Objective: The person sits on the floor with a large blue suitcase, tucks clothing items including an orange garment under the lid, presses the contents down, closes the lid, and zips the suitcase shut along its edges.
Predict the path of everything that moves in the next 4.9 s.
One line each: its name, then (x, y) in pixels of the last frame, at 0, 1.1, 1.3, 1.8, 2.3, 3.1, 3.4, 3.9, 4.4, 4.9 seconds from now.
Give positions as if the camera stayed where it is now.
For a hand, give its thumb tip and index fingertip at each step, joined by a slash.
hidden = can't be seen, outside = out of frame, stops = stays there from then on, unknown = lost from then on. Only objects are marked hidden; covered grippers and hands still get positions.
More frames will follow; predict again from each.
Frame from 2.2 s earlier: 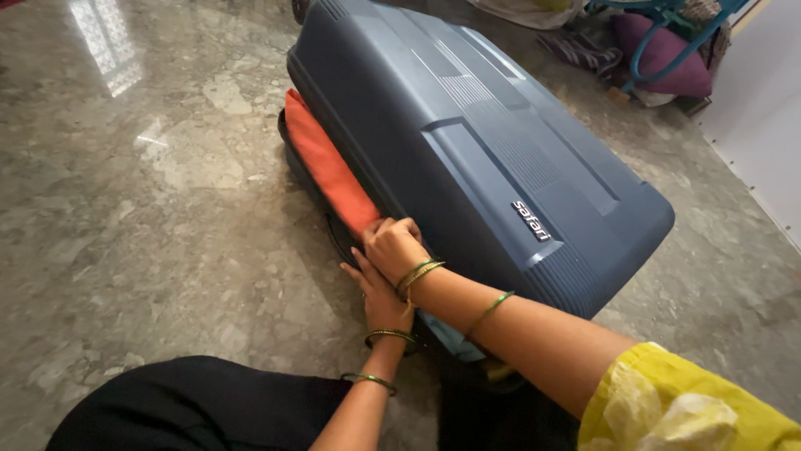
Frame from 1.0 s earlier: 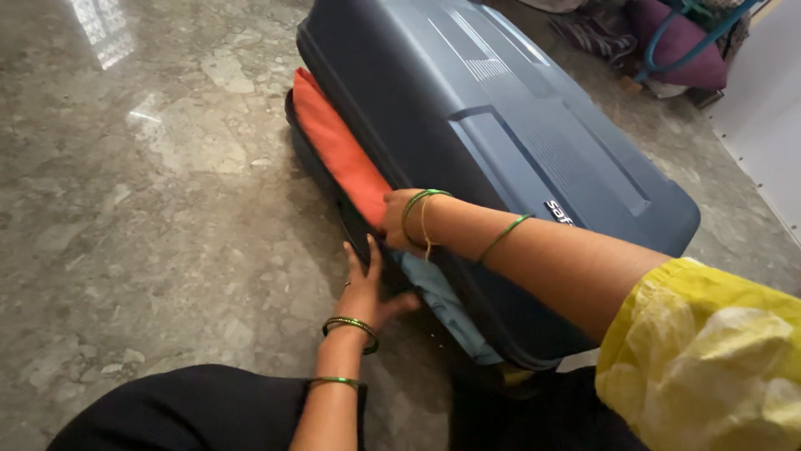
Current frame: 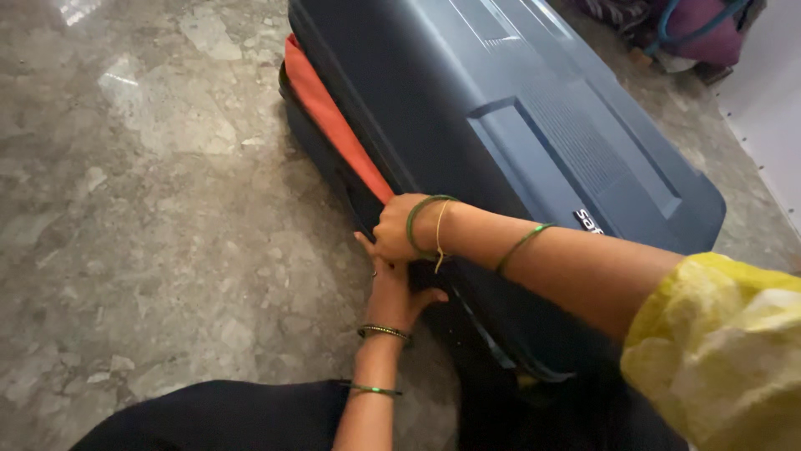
blue hard-shell suitcase: (501, 157) (485, 159) (495, 159) (488, 153) (483, 163) (510, 163) (496, 167) (494, 169) (489, 174) (520, 179)
orange garment: (335, 125) (356, 154) stops
light blue garment: (482, 332) (482, 332) (482, 332) (482, 332) hidden hidden (376, 257) (391, 276) (371, 266) (379, 283)
olive yellow garment: (526, 378) (491, 354) (477, 348) (450, 341) (426, 349) (509, 369) stops
left hand: (447, 296)/(404, 230) (423, 298)/(491, 241) (512, 267)/(559, 188) (542, 302)/(553, 238) (516, 295)/(513, 247) (425, 345)/(468, 286) (417, 339)/(393, 265) (425, 368)/(397, 286) (417, 363)/(419, 293) (377, 304)/(368, 284)
right hand: (400, 252)/(396, 245) (477, 358)/(466, 381) (447, 358)/(445, 375) (445, 349)/(422, 364) (425, 349)/(404, 372) (539, 357)/(587, 328) (513, 318)/(568, 270) (492, 286)/(546, 233) (515, 294)/(543, 257) (509, 278)/(540, 242)

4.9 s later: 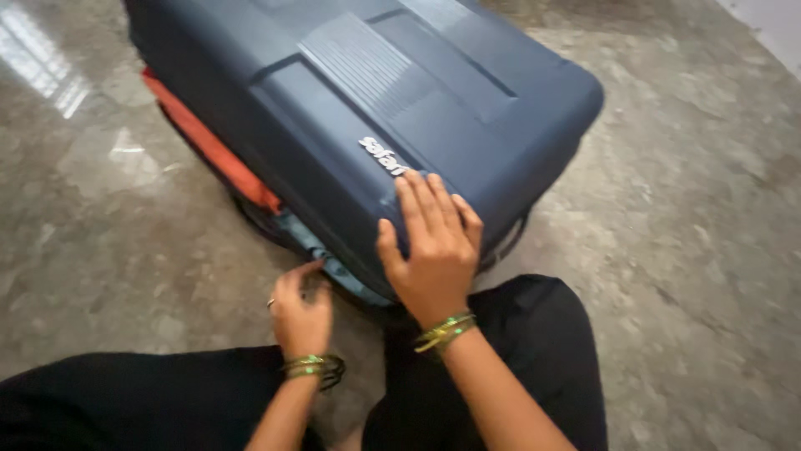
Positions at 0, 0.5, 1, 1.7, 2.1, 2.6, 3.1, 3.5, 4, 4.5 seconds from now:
blue hard-shell suitcase: (363, 125) (353, 112) (335, 109) (341, 121) (347, 120) (354, 128) (357, 128) (357, 126) (349, 129) (354, 132)
light blue garment: (328, 261) (312, 260) (318, 271) (313, 235) stops
left hand: (329, 280)/(319, 263) (257, 180)/(283, 192) (260, 176)/(264, 199) (388, 175)/(360, 116) (478, 201)/(464, 139) (463, 221)/(457, 153) (457, 215)/(457, 154) (459, 209)/(459, 152) (393, 320)/(365, 239) (393, 329)/(374, 264)
right hand: (389, 219)/(404, 178) (364, 260)/(378, 205) (444, 279)/(454, 273) (439, 263)/(457, 257) (440, 278)/(453, 266) (440, 295)/(436, 289) (399, 323)/(401, 326) (406, 327)/(404, 323) (410, 307)/(420, 314) (426, 309)/(432, 314)

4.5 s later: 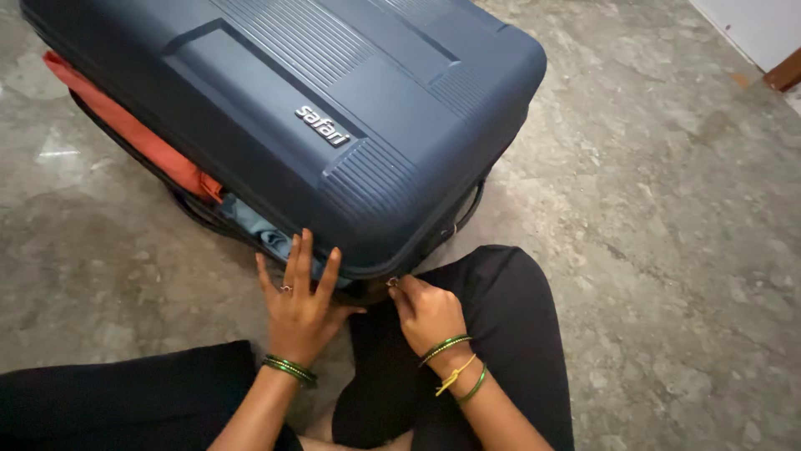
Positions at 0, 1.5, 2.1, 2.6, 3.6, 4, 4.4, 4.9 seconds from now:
blue hard-shell suitcase: (300, 113) (301, 114) (292, 101) (297, 113) (303, 119) (315, 122) (320, 124) (323, 125)
light blue garment: (263, 229) (263, 229) (263, 229) (263, 229) (263, 229) (263, 229) (263, 229) (321, 271)
left hand: (361, 312)/(335, 248) (237, 162)/(260, 163) (209, 146)/(242, 141) (226, 192)/(252, 184) (383, 285)/(380, 283) (384, 285)/(386, 283) (389, 282)/(391, 275) (307, 213)/(310, 226)
right hand: (392, 289)/(399, 292) (373, 295)/(376, 305) (360, 286)/(394, 293) (388, 289)/(411, 299) (414, 296)/(412, 296) (393, 302)/(400, 309) (372, 304)/(385, 312) (381, 311)/(386, 320)

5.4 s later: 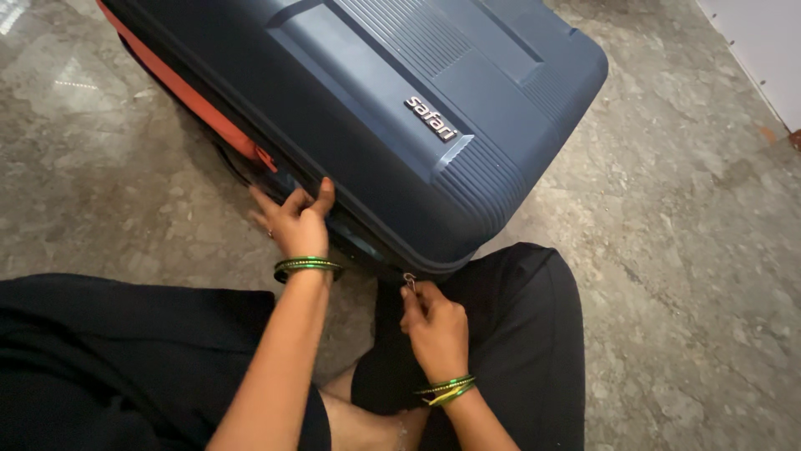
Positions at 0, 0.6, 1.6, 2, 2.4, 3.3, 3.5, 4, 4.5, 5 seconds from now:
blue hard-shell suitcase: (369, 100) (376, 109) (383, 108) (387, 99) (381, 91) (389, 74) (400, 78) (409, 68) (418, 67) (418, 63)
orange garment: (188, 95) (188, 95) (188, 95) (196, 94) (179, 83) (269, 140) (295, 167) (327, 182) stops
left hand: (328, 184)/(319, 209) (328, 194)/(315, 223) (303, 205)/(294, 189) (234, 151)/(237, 137) (226, 145)/(225, 144) (335, 183)/(328, 180) (371, 194)/(366, 193) (364, 218)/(364, 198) (237, 200)/(225, 187) (252, 199)/(232, 185)
right hand: (407, 288)/(406, 292) (391, 293)/(392, 299) (359, 265)/(358, 243) (469, 194)/(506, 172) (478, 195)/(495, 175) (607, 135)/(601, 110) (640, 120)/(626, 100) (624, 124)/(650, 126) (433, 183)/(497, 155) (421, 178)/(490, 143)

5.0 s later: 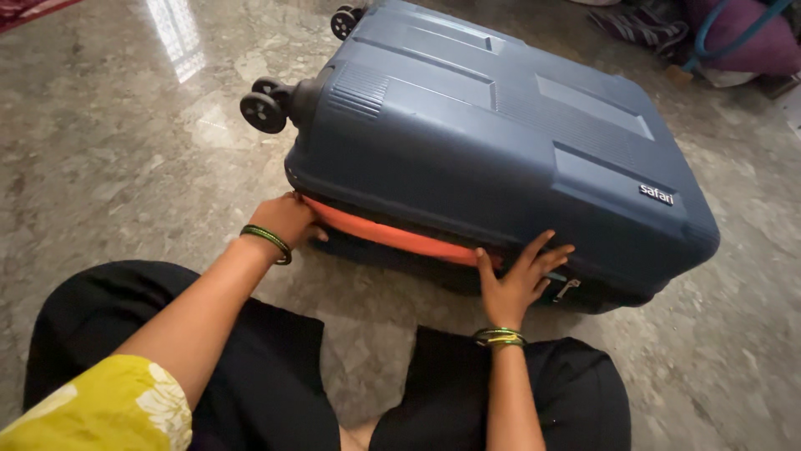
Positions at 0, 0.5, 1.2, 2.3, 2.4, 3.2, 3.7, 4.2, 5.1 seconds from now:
blue hard-shell suitcase: (494, 150) (515, 155) (511, 182) (523, 205) (527, 208) (535, 200) (534, 201) stops
orange garment: (393, 237) (443, 270) (479, 320) hidden hidden hidden hidden hidden hidden
left hand: (322, 238)/(310, 222) (372, 285)/(355, 277) (391, 329)/(407, 324) (341, 123)/(341, 127) (347, 112)/(346, 119) (356, 137)/(356, 132) (360, 133)/(358, 130) (320, 155)/(313, 157) (340, 190)/(338, 188)
right hand: (477, 252)/(553, 233) (540, 264)/(606, 233) (694, 235)/(692, 211) (388, 98)/(415, 72) (385, 100)/(413, 72) (384, 109)/(412, 80) (384, 108)/(413, 80) (387, 105)/(412, 78) (410, 96)/(425, 82)

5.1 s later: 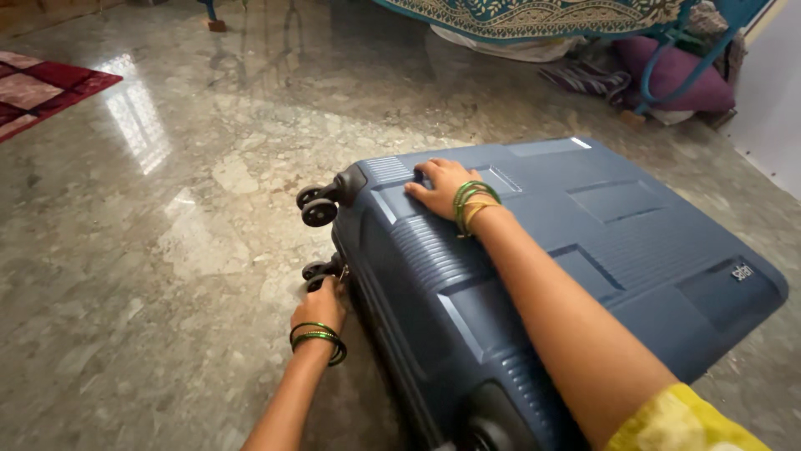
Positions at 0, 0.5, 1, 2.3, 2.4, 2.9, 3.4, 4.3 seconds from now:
blue hard-shell suitcase: (544, 282) (540, 287) (534, 293) (540, 284) (540, 284) (541, 279) (535, 284) (525, 269)
left hand: (339, 287)/(336, 282) (337, 282)/(335, 279) (333, 269)/(328, 265) (345, 326)/(347, 322) (352, 329)/(350, 328) (371, 375)/(364, 361) (386, 427)/(384, 414) (375, 408)/(369, 399)
right hand: (406, 189)/(417, 170) (484, 392)/(467, 304) (463, 400)/(453, 323) (454, 357)/(446, 297) (455, 352)/(447, 299) (454, 337)/(445, 292) (446, 324)/(441, 289) (414, 440)/(438, 410)

